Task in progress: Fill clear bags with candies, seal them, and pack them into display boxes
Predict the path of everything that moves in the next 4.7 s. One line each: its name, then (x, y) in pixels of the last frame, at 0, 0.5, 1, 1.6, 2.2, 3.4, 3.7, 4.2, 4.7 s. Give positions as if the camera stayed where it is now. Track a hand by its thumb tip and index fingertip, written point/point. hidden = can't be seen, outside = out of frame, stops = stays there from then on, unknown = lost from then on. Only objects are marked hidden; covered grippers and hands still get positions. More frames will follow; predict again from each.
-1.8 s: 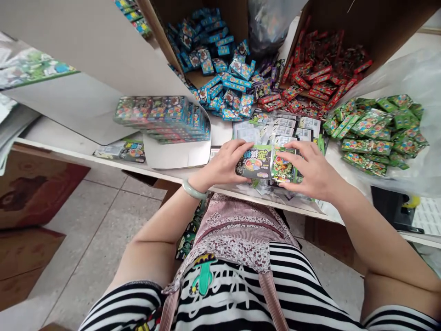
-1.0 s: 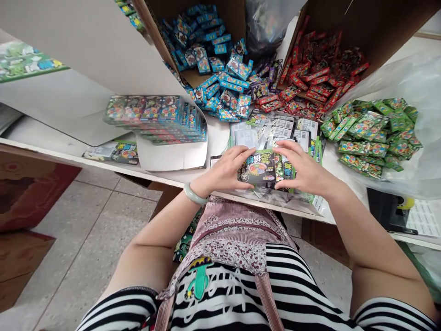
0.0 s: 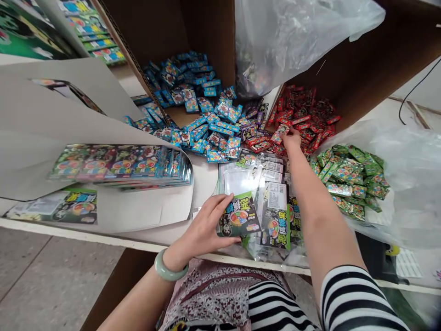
clear bag with printed card: (238, 216) (236, 216) (243, 216) (249, 221) (237, 222) (246, 223) (249, 227) (243, 217) (234, 215)
red candy box: (280, 134) (283, 191) (289, 201) (269, 221) hidden hidden hidden hidden hidden
purple candy box: hidden hidden hidden hidden (248, 129) (287, 223) (278, 224) hidden hidden
left hand: (239, 238)/(235, 194) (237, 237)/(233, 194) (243, 239)/(241, 197) (249, 244)/(247, 201) (241, 251)/(232, 200) (245, 249)/(243, 204) (247, 252)/(249, 208) (245, 241)/(238, 198) (240, 245)/(228, 195)
right hand: (277, 132)/(283, 128) (291, 199)/(286, 199) (285, 215)/(284, 192) (270, 240)/(267, 208) (246, 136)/(249, 123) (289, 241)/(279, 211) (282, 242)/(266, 216) (265, 223)/(252, 210) (228, 149)/(238, 134)

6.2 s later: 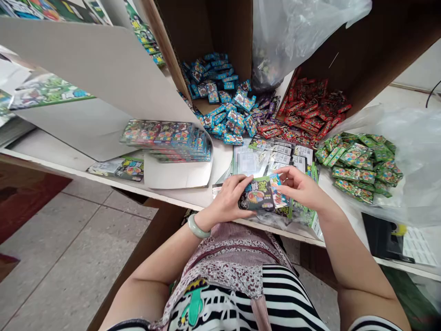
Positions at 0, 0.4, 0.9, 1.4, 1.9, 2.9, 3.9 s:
clear bag with printed card: (257, 194) (255, 187) (251, 225) (248, 222) (242, 226) (241, 225) (252, 221)
blue candy box: (278, 191) (266, 178) (258, 198) (256, 194) (248, 197) (246, 199) (254, 194)
left hand: (255, 212)/(254, 176) (258, 207)/(246, 172) (250, 214)/(247, 194) (244, 215)/(242, 189) (238, 197)/(239, 187) (237, 203)/(238, 203) (247, 198)/(246, 195)
right hand: (273, 189)/(272, 175) (263, 193)/(261, 175) (259, 210)/(257, 201) (267, 207)/(272, 198) (259, 200)/(261, 192) (256, 210)/(251, 203) (329, 205)/(329, 207)

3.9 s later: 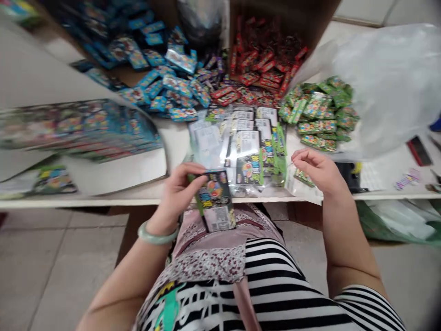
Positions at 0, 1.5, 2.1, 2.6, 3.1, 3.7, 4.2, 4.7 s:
clear bag with printed card: (216, 200) outside (40, 118) stops
clear bag with printed card: (207, 143) (207, 143) (205, 152) (204, 150) (209, 150) (198, 157) (202, 178) (203, 167)
left hand: (205, 178)/(202, 176) outside (204, 168)/(190, 145) (207, 169)/(195, 152) (203, 162)/(195, 154) (196, 188)/(206, 180) (192, 168)/(196, 166) (198, 177)/(198, 160)
right hand: (291, 163)/(293, 165) (204, 167)/(212, 164) (206, 147)/(200, 130) (213, 153)/(207, 138) (222, 165)/(218, 150) (212, 139)/(216, 135) (226, 147)/(227, 135) (208, 166)/(213, 168)

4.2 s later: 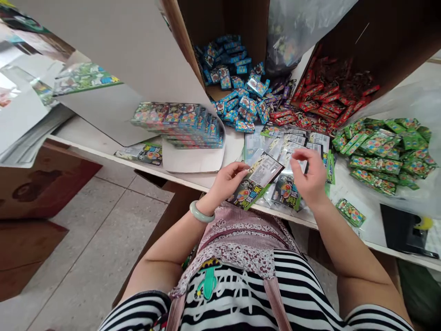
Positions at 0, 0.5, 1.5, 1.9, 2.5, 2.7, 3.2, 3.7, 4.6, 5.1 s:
clear bag with printed card: (255, 181) (263, 172) (263, 190) (266, 202) (259, 204) (259, 204) (255, 206) (254, 207) (259, 206) (270, 204)
left hand: (249, 171)/(251, 169) (254, 179)/(257, 166) (254, 177)/(250, 152) (255, 192)/(259, 170) (254, 177)/(251, 179) (256, 180)/(257, 172) (255, 179)/(250, 180) (251, 183)/(251, 184) (254, 186)/(254, 183) (254, 180)/(251, 177)
right hand: (286, 160)/(288, 151) (267, 172)/(267, 175) (271, 190)/(274, 181) (279, 187)/(284, 176) (276, 179)/(278, 178) (275, 183)/(277, 179) (267, 183)/(270, 184) (269, 190)/(269, 187) (270, 187)/(270, 186) (348, 187)/(343, 184)

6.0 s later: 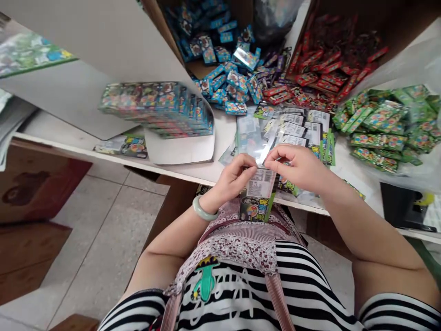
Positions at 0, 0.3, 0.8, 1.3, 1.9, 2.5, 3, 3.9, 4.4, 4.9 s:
clear bag with printed card: (258, 195) (256, 193) (257, 193) (252, 165) (256, 165) (260, 176) (264, 164) (261, 166) (262, 160) (258, 156)
green candy box: hidden hidden hidden (381, 113) (357, 124) (306, 153) (304, 164) (292, 163) (284, 157) hidden
left hand: (258, 168)/(256, 171) (257, 168)/(256, 169) (261, 171)/(256, 163) (234, 139)/(229, 133) (248, 168)/(241, 142) (249, 186)/(261, 157) (255, 184)/(260, 143) (254, 190)/(260, 151) (257, 182)/(255, 145) (256, 175)/(251, 139)
right hand: (263, 165)/(267, 169) (257, 164)/(264, 169) (251, 163)/(253, 162) (372, 120)/(399, 104) (362, 130)/(367, 122) (298, 168)/(300, 139) (296, 184)/(293, 148) (286, 178)/(280, 151) (277, 176)/(284, 141) (280, 153)/(270, 145)

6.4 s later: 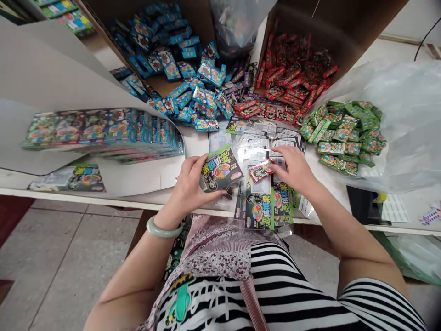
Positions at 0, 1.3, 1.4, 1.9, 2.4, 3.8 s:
clear bag with printed card: (222, 170) (238, 180) (236, 178) (224, 169) (226, 175) (213, 167)
pile of empty printed bags: (265, 184) (265, 184) (265, 184) (266, 179) (266, 168) (246, 162)
left hand: (226, 192)/(209, 153) (237, 202)/(232, 162) (236, 201)/(229, 161) (228, 197)/(213, 156) (231, 202)/(217, 161) (220, 193)/(204, 149)
right hand: (266, 168)/(267, 153) (259, 192)/(249, 156) (258, 186)/(252, 159) (269, 243)/(249, 230) (254, 219)/(246, 203) unknown

